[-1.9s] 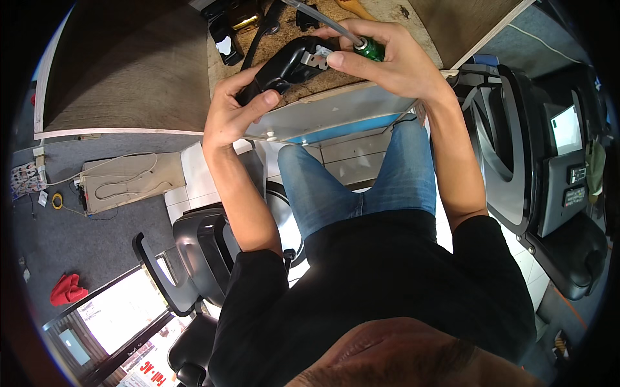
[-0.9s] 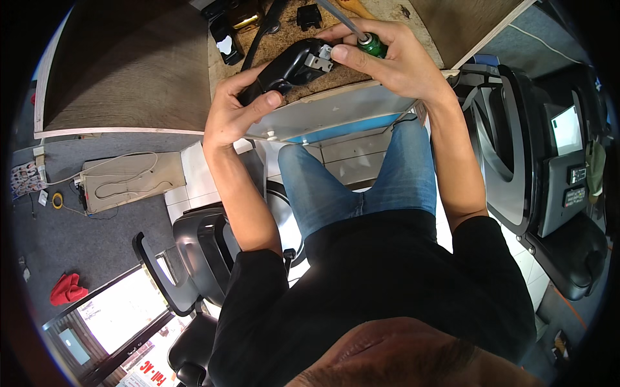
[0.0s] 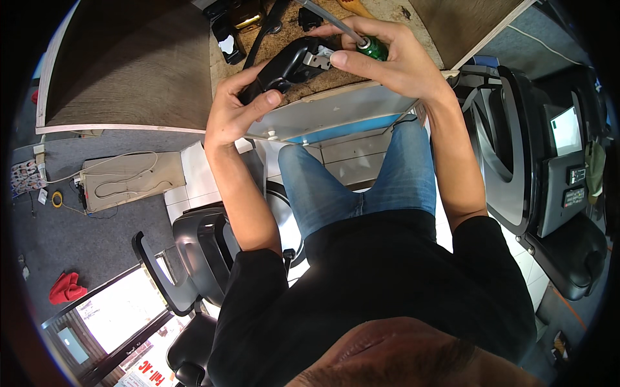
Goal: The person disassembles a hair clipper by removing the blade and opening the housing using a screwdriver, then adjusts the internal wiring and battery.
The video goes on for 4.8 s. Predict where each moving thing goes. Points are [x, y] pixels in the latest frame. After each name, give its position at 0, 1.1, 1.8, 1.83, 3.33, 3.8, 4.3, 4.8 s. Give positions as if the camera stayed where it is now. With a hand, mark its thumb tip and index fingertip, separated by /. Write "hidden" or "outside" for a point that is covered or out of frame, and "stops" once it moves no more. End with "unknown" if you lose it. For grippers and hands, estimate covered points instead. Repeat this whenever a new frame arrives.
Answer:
right hand: [329, 63]/[318, 41] [330, 73]/[324, 46] [330, 67]/[321, 41] [330, 67]/[322, 41] [329, 63]/[321, 39] [330, 65]/[320, 40] [329, 65]/[323, 37] [335, 63]/[331, 37]

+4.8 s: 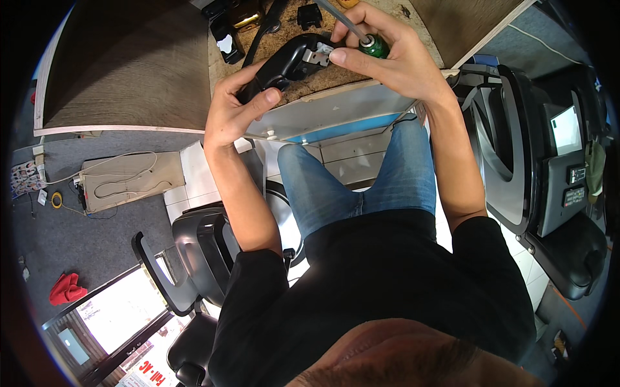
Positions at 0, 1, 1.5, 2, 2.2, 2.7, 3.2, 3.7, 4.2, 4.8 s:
black hair clipper: [286, 65] [286, 68] [286, 66] [287, 68] [287, 68] [286, 69] [288, 72] [286, 68] [281, 58] [231, 49]
green-handled screwdriver: [361, 36] [363, 38] [361, 37] [357, 34] [356, 36] [358, 36] [361, 36] [357, 37] [356, 36] [337, 24]
left hand: [282, 96]/[279, 64] [282, 97]/[279, 64] [282, 97]/[279, 64] [283, 97]/[281, 65] [281, 97]/[279, 65] [282, 98]/[280, 66] [284, 101]/[282, 66] [282, 96]/[280, 65] [273, 83]/[275, 57] [207, 42]/[251, 44]
right hand: [334, 62]/[330, 37] [332, 62]/[338, 53] [331, 63]/[328, 31] [330, 59]/[321, 36] [330, 60]/[319, 37] [330, 60]/[322, 38] [331, 60]/[323, 41] [329, 62]/[319, 36] [329, 57]/[318, 25] [336, 42]/[335, 21]

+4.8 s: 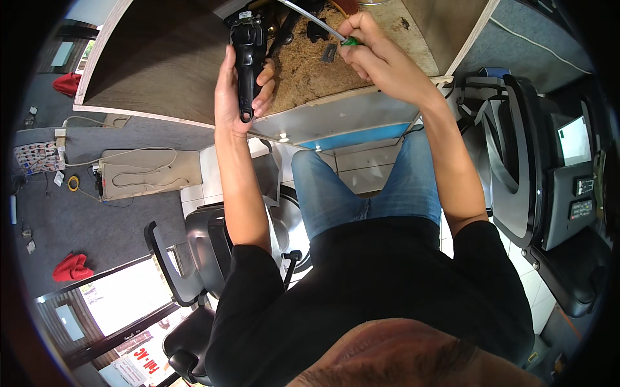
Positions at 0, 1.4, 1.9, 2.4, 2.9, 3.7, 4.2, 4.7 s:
black hair clipper: [248, 58] [293, 77] [291, 77] [293, 75] [297, 71] [307, 75] [307, 79] [306, 80]
green-handled screwdriver: [340, 37] [384, 107] [382, 108] [381, 107] [382, 105] [389, 119] [383, 122] [384, 132]
left hand: [227, 51]/[265, 54] [279, 76]/[298, 61] [280, 73]/[298, 72] [280, 72]/[301, 64] [289, 65]/[304, 68] [310, 68]/[314, 82] [308, 73]/[306, 89] [306, 72]/[308, 88]
right hand: [338, 53]/[339, 34] [390, 126]/[381, 101] [387, 126]/[378, 100] [387, 126]/[378, 100] [387, 118]/[379, 89] [392, 122]/[389, 96] [384, 130]/[397, 106] [401, 131]/[379, 109]

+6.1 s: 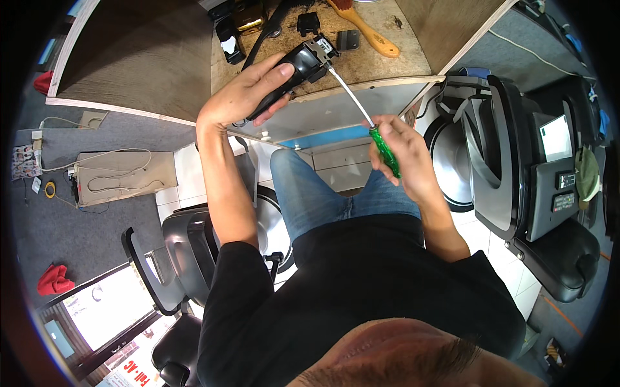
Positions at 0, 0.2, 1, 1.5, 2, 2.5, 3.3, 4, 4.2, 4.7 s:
right hand: [386, 123]/[371, 123] [387, 126]/[358, 147] [365, 129]/[377, 124] [381, 127]/[362, 146] [376, 127]/[357, 147] [374, 127]/[369, 131] [382, 125]/[359, 150] [377, 128]/[358, 143] [374, 134]/[375, 139] [379, 127]/[362, 139]

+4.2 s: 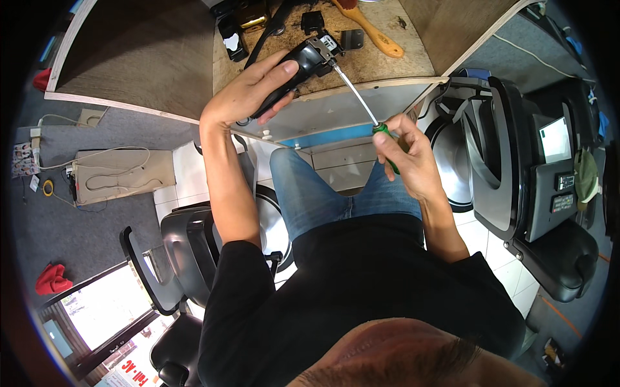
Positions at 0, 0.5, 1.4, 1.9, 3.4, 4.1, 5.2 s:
green-handled screwdriver: [374, 121] [369, 128] [372, 118] [371, 119] [368, 119] [367, 115] [401, 103]
right hand: [376, 134]/[377, 139] [382, 127]/[365, 139] [372, 131]/[379, 127] [371, 135]/[380, 138] [368, 137]/[372, 121] [372, 134]/[374, 119] [375, 115]/[381, 122]

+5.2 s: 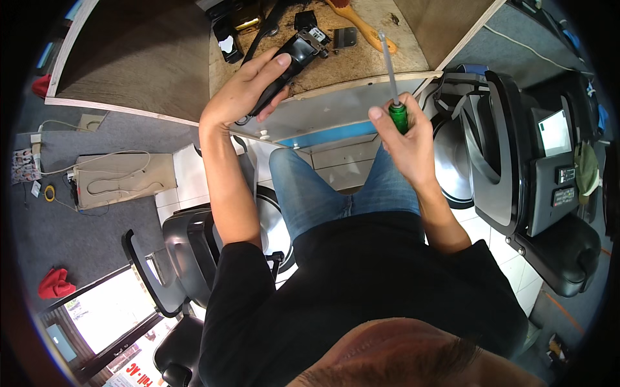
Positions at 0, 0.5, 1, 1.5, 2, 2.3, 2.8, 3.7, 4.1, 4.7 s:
green-handled screwdriver: [396, 99] [341, 39] [334, 41] [328, 47] [326, 48] [334, 41] [333, 40] [322, 48] [319, 63] [377, 60]
left hand: [287, 56]/[290, 73] [282, 52]/[291, 68] [282, 54]/[288, 72] [279, 54]/[288, 70] [282, 52]/[289, 70] [279, 52]/[286, 69] [280, 53]/[287, 71] [279, 51]/[287, 68] [277, 55]/[286, 71] [273, 50]/[286, 61]
right hand: [370, 111]/[377, 118] [322, 51]/[336, 43] [323, 56]/[333, 49] [319, 59]/[330, 41] [326, 57]/[333, 46] [327, 53]/[336, 46] [326, 53]/[334, 50] [321, 58]/[330, 44] [319, 64]/[332, 52] [370, 78]/[380, 60]

